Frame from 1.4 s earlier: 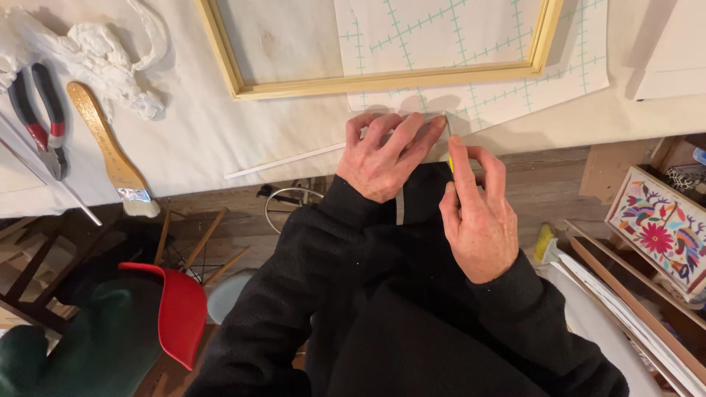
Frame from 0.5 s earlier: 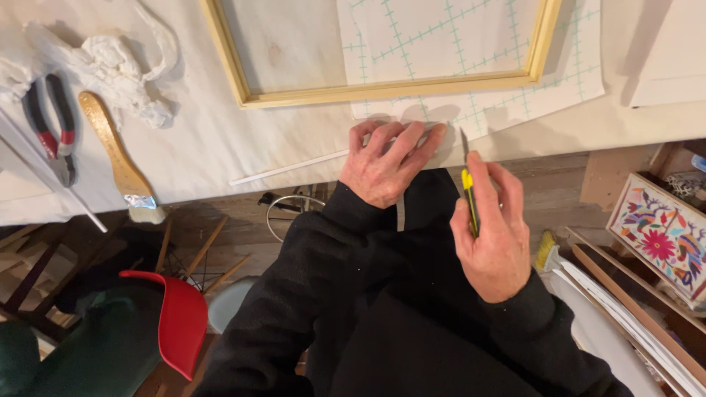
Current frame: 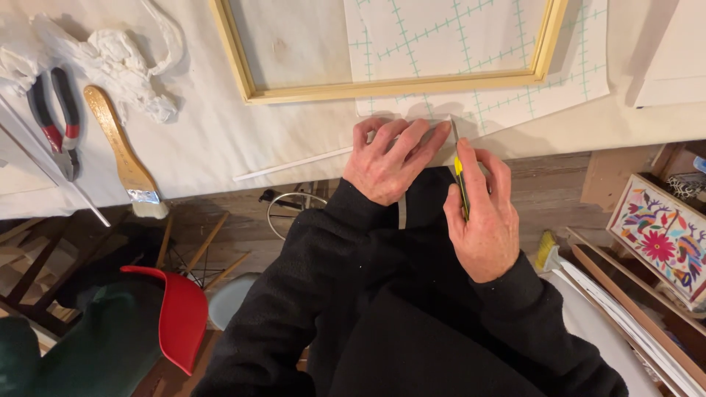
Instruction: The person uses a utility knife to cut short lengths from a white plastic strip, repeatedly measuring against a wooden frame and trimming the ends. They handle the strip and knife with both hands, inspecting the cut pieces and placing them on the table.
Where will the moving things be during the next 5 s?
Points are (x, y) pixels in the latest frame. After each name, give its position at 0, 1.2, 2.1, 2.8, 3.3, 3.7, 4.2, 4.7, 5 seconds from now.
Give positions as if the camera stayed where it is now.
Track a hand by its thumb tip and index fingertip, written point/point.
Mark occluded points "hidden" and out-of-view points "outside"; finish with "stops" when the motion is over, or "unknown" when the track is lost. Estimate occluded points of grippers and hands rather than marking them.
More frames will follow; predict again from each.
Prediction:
white plastic strip: (341, 151) (335, 159) (296, 354) outside outside outside outside outside outside
yellow and black utility knife: (461, 185) (492, 159) (429, 172) (387, 224) outside outside outside outside outside
left hand: (422, 151)/(443, 121) (420, 146)/(435, 126) (385, 377)/(377, 394) (306, 379)/(295, 384) outside outside outside outside outside
right hand: (454, 188)/(464, 141) (463, 158)/(490, 129) (418, 182)/(424, 169) (373, 237)/(373, 217) outside outside outside outside outside

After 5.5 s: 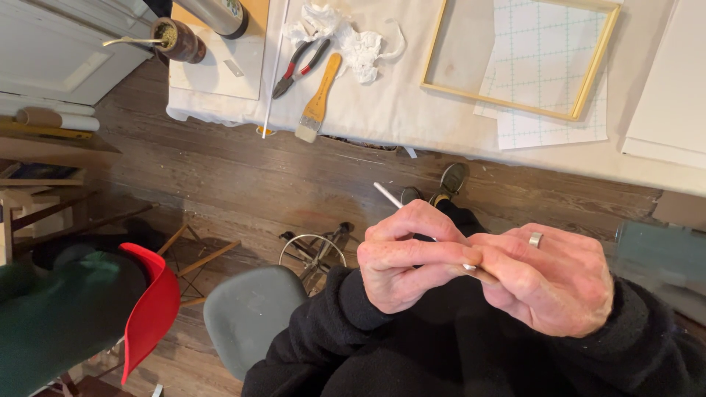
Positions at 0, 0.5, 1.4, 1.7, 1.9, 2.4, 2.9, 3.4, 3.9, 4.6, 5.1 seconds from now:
white plastic strip: (397, 203) (367, 223) (361, 238) (366, 231) (372, 232) (450, 205) (505, 158) (484, 150) (472, 142) stops
yellow and black utility knife: (487, 277) (493, 272) (501, 266) (507, 259) (515, 254) (582, 235) (576, 234) (556, 244) (564, 205) (548, 191) (542, 182)
left hand: (468, 272)/(469, 252) (470, 270)/(474, 250) (478, 266)/(481, 247) (478, 261)/(484, 241) (485, 255)/(491, 234) (560, 222)/(573, 195) (571, 188)/(585, 170) (544, 167)/(554, 152) (523, 163)/(540, 149) stops
right hand: (477, 258)/(482, 244) (489, 262)/(488, 245) (486, 260)/(492, 247) (488, 255)/(494, 244) (495, 249)/(504, 239) (554, 226)/(550, 223) (573, 208)/(565, 216) (569, 220)/(552, 210) (547, 204)/(568, 178) (538, 190)/(553, 168) (533, 189)/(546, 162)

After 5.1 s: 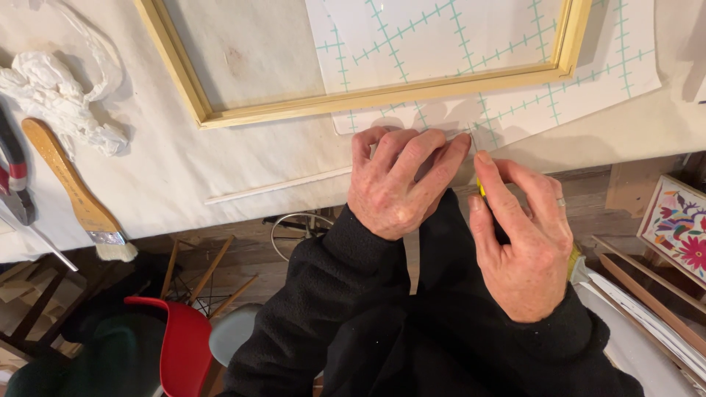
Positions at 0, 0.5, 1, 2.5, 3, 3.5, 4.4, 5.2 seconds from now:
left hand: (446, 159)/(465, 135) (446, 160)/(464, 137) (448, 166)/(464, 138) (444, 168)/(459, 135) stops
right hand: (475, 198)/(480, 157) (473, 202)/(478, 162) (475, 202)/(480, 161) (478, 210)/(480, 171) (477, 200)/(480, 161) (478, 204)/(481, 163) (478, 203)/(477, 161) (476, 202)/(473, 160)

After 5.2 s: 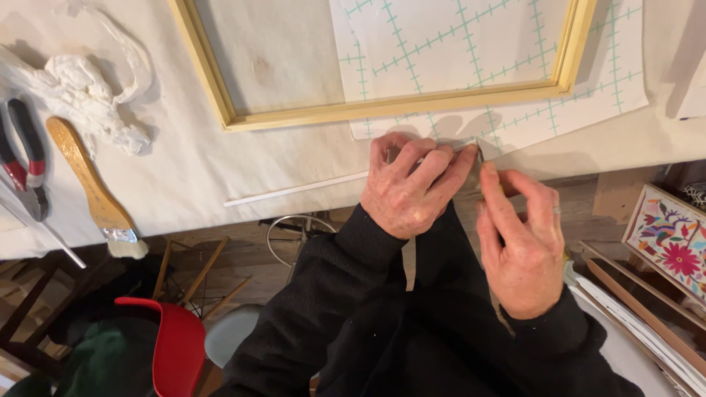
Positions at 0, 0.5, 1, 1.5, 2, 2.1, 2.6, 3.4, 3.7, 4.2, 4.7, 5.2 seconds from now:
white plastic strip: (351, 176) (349, 178) (352, 181) (351, 184) (358, 256) (363, 354) outside (248, 392) outside outside outside outside
yellow and black utility knife: (483, 193) (488, 198) (536, 192) (529, 167) (527, 249) (513, 243) (358, 216) (402, 384) outside outside outside outside
left hand: (453, 178)/(471, 144) (456, 176)/(472, 145) (455, 173)/(470, 152) (451, 179)/(463, 155) (451, 284)/(468, 266) outside outside outside/(171, 396) (206, 395)/(200, 379) outside outside outside
right hand: (483, 207)/(483, 167) (481, 207)/(488, 166) (493, 176)/(555, 121) (496, 158)/(518, 115) (515, 251)/(513, 223) (501, 250)/(488, 227) (350, 225)/(337, 208) (362, 372)/(351, 359) outside outside outside outside

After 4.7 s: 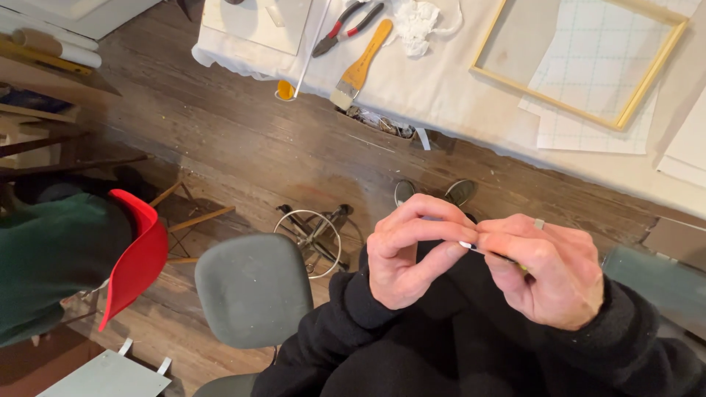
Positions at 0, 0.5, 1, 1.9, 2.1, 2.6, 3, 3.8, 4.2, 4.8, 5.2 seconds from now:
white plastic strip: (464, 244) (443, 223) (425, 186) (431, 186) (431, 186) (437, 186) (441, 192) (371, 218) (374, 225) (392, 223) (465, 194)
yellow and black utility knife: (510, 262) (493, 266) (486, 281) (494, 281) (491, 281) (493, 283) (487, 285) (506, 267) (504, 260) (530, 251) (592, 235)
left hand: (465, 246)/(466, 232) (469, 256)/(474, 240) (473, 269)/(479, 251) (478, 269)/(485, 250) (477, 270)/(487, 252) (481, 271)/(488, 253) (476, 273)/(482, 258) (478, 263)/(489, 241) (480, 257)/(490, 238) (503, 248)/(513, 230) (575, 216)/(586, 199)
right hand: (481, 243)/(496, 234) (470, 253)/(489, 239) (463, 264)/(490, 243) (467, 265)/(498, 243) (466, 266)/(494, 243) (466, 267)/(499, 245) (469, 273)/(499, 248) (491, 265)/(504, 242) (491, 258)/(503, 241) (504, 248)/(519, 236) (556, 227)/(571, 216)

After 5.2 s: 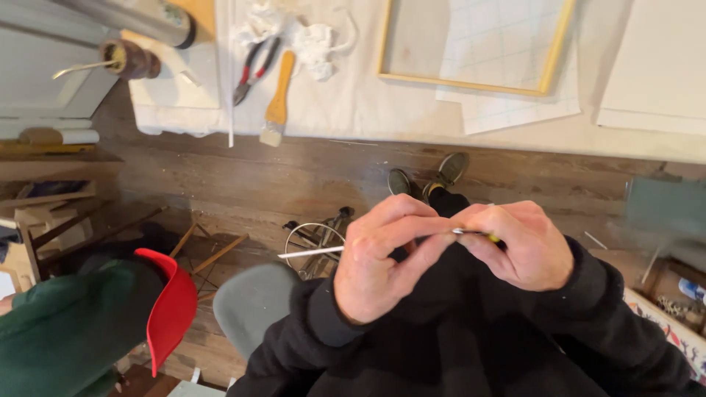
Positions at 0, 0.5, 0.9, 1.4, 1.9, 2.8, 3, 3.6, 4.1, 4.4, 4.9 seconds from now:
white plastic strip: (339, 249) (410, 154) (413, 130) (413, 126) (416, 126) (416, 125) (415, 126) (409, 130) stops
yellow and black utility knife: (491, 237) (535, 224) (512, 194) (492, 172) (487, 170) (486, 176) (485, 171) (485, 158) (486, 153) (493, 165) (494, 168)
left hand: (449, 238)/(450, 222) (479, 151)/(488, 133) (469, 145)/(484, 126) (471, 146)/(486, 124) (471, 141)/(488, 124) (470, 145)/(488, 125) (471, 143)/(487, 126) (468, 149)/(482, 129) stops
right hand: (459, 236)/(466, 225) (540, 189)/(529, 189) (496, 201)/(522, 168) (486, 180)/(498, 149) (480, 179)/(492, 145) (479, 184)/(490, 151) stops

